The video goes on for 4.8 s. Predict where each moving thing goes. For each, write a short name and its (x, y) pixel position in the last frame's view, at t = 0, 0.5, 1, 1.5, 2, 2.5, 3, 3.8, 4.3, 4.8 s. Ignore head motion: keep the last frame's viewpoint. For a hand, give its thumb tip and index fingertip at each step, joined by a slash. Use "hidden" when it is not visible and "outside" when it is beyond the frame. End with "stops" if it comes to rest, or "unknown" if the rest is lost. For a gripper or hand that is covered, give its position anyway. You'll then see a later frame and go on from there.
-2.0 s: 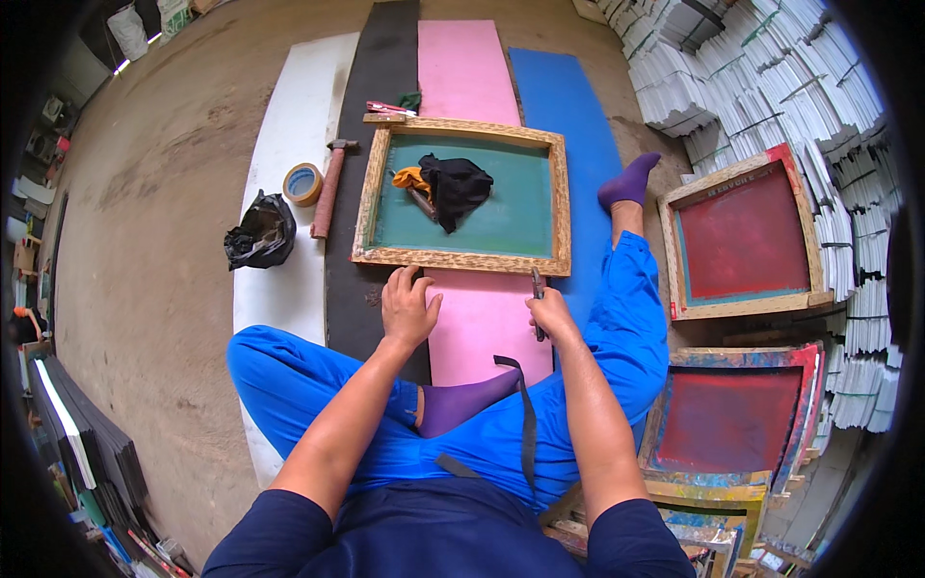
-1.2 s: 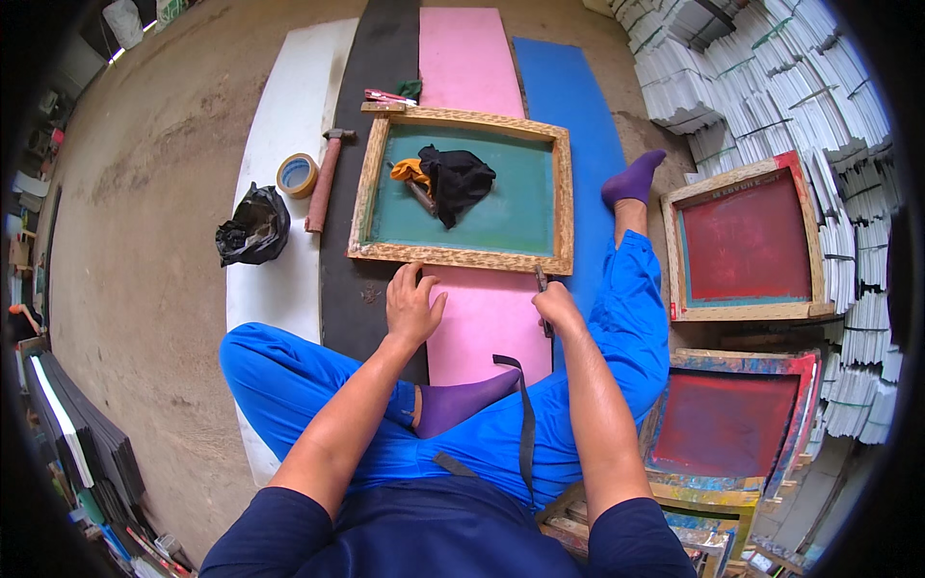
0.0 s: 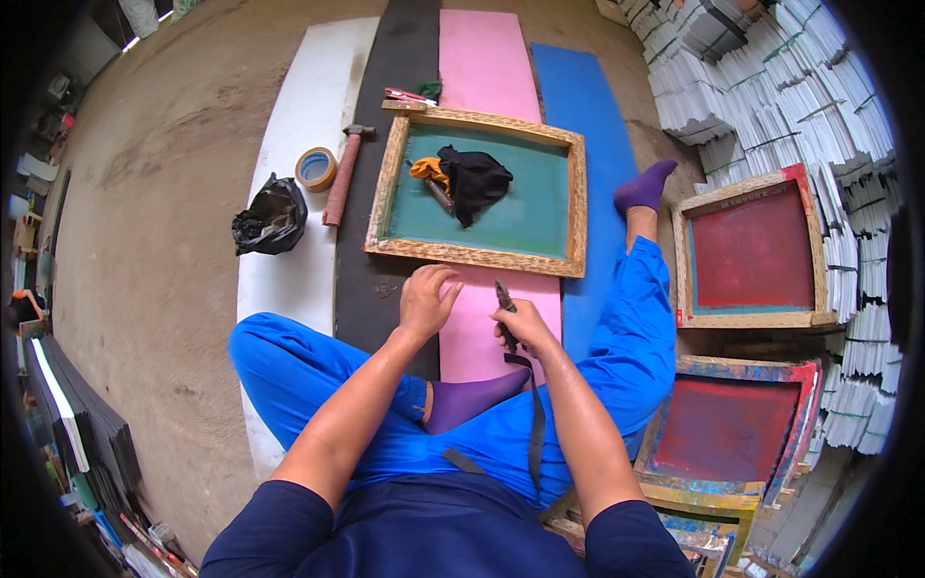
dark metal pliers: (507, 308) (428, 315) (455, 309) (555, 297) (553, 292) (550, 294) (471, 311) (423, 317) (536, 298) (558, 292)
left hand: (458, 286)/(454, 275) (407, 282)/(404, 285) (389, 286)/(380, 290) (469, 296)/(465, 269) (467, 299)/(462, 273) (465, 300)/(461, 277) (447, 291)/(448, 277) (394, 290)/(385, 293) (455, 295)/(452, 269) (467, 300)/(463, 275)
right hand: (493, 312)/(495, 317) (422, 320)/(416, 315) (448, 312)/(443, 307) (544, 300)/(546, 303) (541, 293)/(545, 301) (540, 290)/(540, 301) (464, 323)/(465, 324) (411, 325)/(411, 326) (525, 301)/(530, 308) (549, 297)/(550, 302)

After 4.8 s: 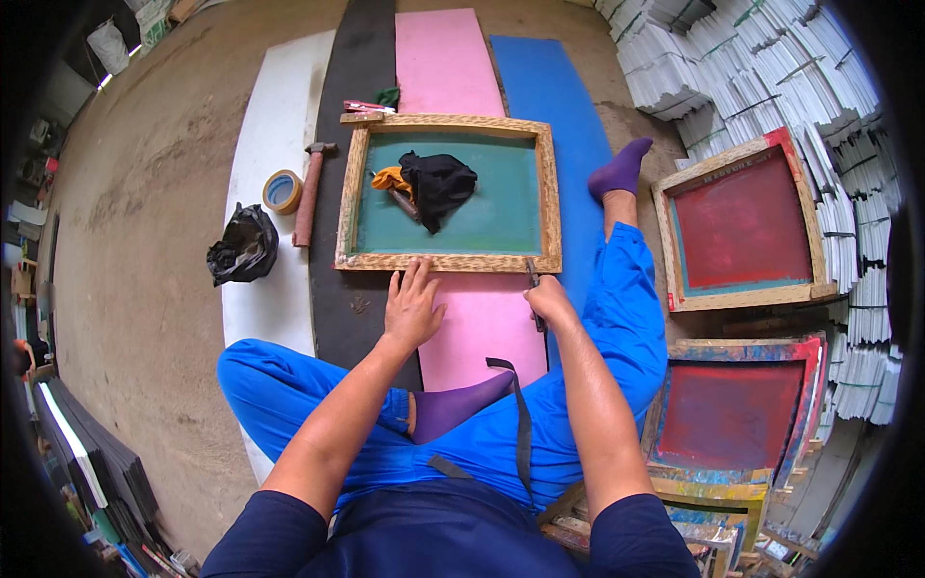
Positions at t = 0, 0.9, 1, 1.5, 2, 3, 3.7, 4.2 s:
dark metal pliers: (538, 288) (535, 289) (534, 288) (424, 317) (402, 325) (537, 286) (533, 289) (492, 300)
left hand: (443, 306)/(436, 281) (445, 306)/(440, 287) (445, 305)/(439, 286) (397, 294)/(394, 294) (361, 296)/(358, 301) (430, 297)/(421, 282) stops
right hand: (529, 293)/(531, 299) (519, 289)/(522, 298) (518, 287)/(521, 297) (411, 331)/(419, 334) (398, 334)/(396, 331) (525, 286)/(530, 296) (532, 301)/(535, 299) (479, 311)/(480, 306)

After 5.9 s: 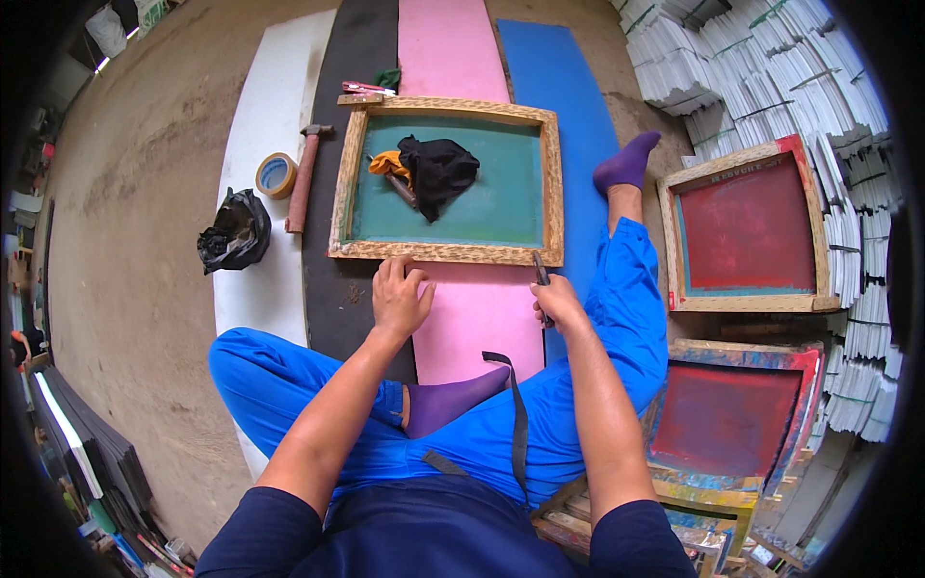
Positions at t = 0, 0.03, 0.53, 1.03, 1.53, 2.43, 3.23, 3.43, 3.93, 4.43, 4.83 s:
dark metal pliers: (543, 280) (543, 279) (540, 280) (463, 300) (399, 312) (541, 278) (537, 277) (541, 278) (439, 307) (407, 315) (511, 293)
left hand: (430, 286)/(423, 279) (431, 285)/(423, 278) (431, 285)/(424, 277) (424, 281)/(420, 273) (363, 289)/(359, 292) (446, 295)/(437, 277) (444, 299)/(437, 283) (446, 296)/(439, 280) (409, 286)/(408, 278) (356, 287)/(351, 294) (398, 288)/(392, 283)
right hand: (531, 285)/(536, 291) (531, 284)/(535, 291) (530, 283)/(534, 290) (450, 305)/(455, 311) (388, 317)/(394, 321) (527, 280)/(532, 286) (532, 283)/(536, 290) (529, 281)/(531, 290) (431, 316)/(438, 324) (396, 322)/(403, 327) (495, 296)/(502, 301)

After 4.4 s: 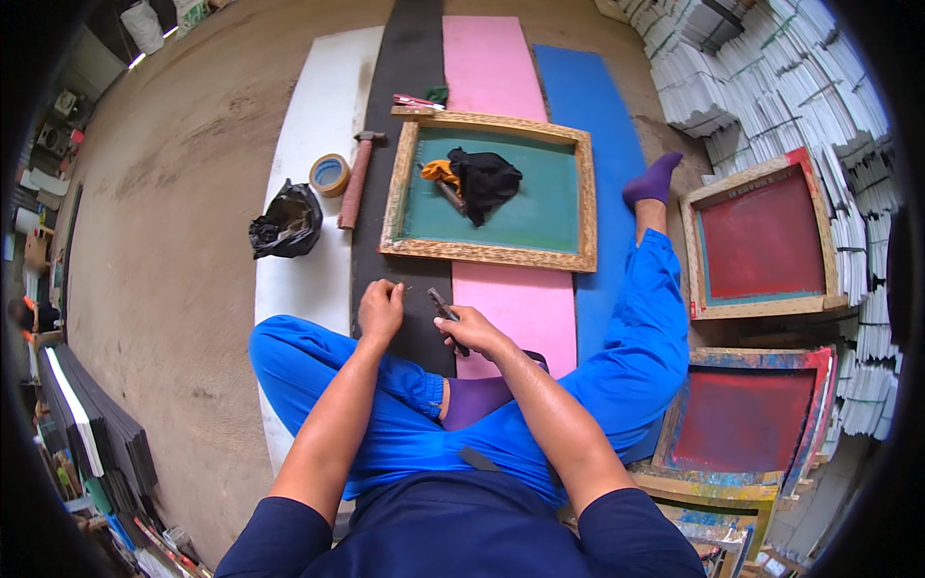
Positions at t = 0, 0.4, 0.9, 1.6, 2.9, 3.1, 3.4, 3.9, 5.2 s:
dark metal pliers: (448, 315) (546, 299) (556, 293) (554, 294) (448, 316) (459, 312) (535, 292) (558, 292) (463, 309)
left hand: (401, 286)/(394, 292) (442, 288)/(436, 283) (473, 290)/(467, 283) (474, 291)/(468, 284) (426, 287)/(423, 288) (409, 292)/(401, 297) (438, 292)/(429, 289) (468, 290)/(460, 279) (446, 282)/(441, 283)
right hand: (438, 321)/(443, 327) (531, 301)/(537, 308) (544, 294)/(548, 304) (543, 295)/(548, 300) (442, 324)/(441, 327) (449, 318)/(450, 317) (523, 299)/(528, 304) (549, 297)/(554, 300) (453, 321)/(455, 323)

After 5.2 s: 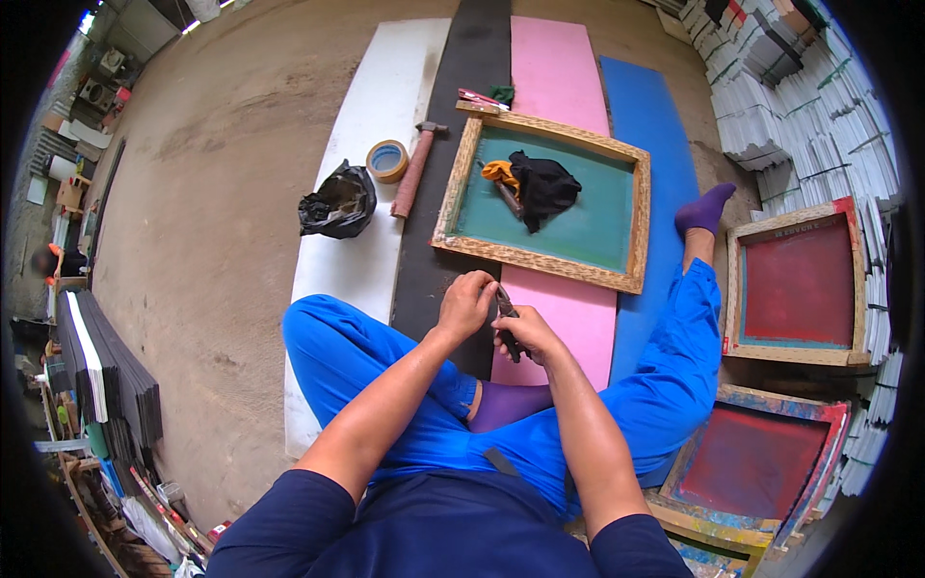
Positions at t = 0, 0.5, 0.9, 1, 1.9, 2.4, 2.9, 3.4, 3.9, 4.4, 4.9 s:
dark metal pliers: (507, 314) (482, 314) (567, 307) (588, 308) (601, 304) (597, 308) (494, 313) (513, 311) (603, 305) stops
left hand: (494, 285)/(489, 285) (453, 278)/(450, 285) (467, 286)/(454, 287) (481, 289)/(471, 284) (520, 296)/(516, 279) (521, 291)/(517, 276) (475, 285)/(470, 284) (458, 290)/(451, 287) (527, 299)/(525, 275) stops
right hand: (496, 324)/(497, 326) (474, 319)/(471, 320) (557, 312)/(560, 313) (575, 308)/(579, 313) (594, 308)/(598, 316) (586, 305)/(583, 317) (484, 318)/(486, 329) (505, 317)/(505, 318) (593, 306)/(597, 314) (594, 304)/(600, 311) (589, 304)/(591, 312)

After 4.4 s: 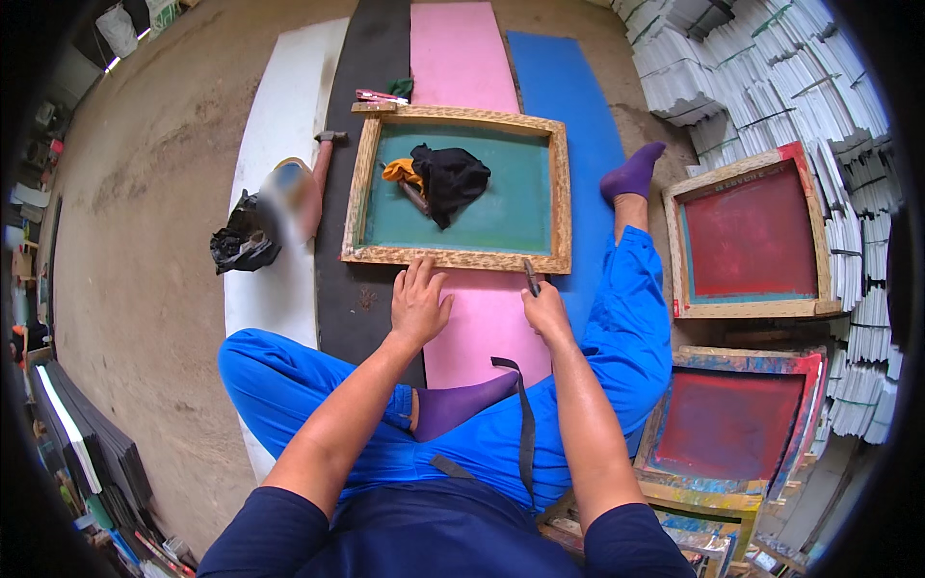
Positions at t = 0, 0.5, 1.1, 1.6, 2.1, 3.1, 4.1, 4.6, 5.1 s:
dark metal pliers: (533, 286) (533, 288) (406, 320) (489, 300) (533, 287) (533, 287) (405, 321) (515, 294) (535, 285)
left hand: (448, 298)/(444, 275) (448, 295)/(444, 273) (382, 305)/(378, 303) (395, 306)/(383, 301) (444, 296)/(437, 276) (443, 295)/(436, 279) (375, 290)/(373, 303) (427, 295)/(419, 275) (433, 299)/(426, 278)
right hand: (525, 289)/(533, 294) (519, 290)/(524, 298) (400, 331)/(410, 334) (477, 305)/(484, 311) (522, 288)/(529, 299) (520, 289)/(524, 298) (395, 333)/(402, 326) (502, 299)/(508, 302) (525, 290)/(533, 296)

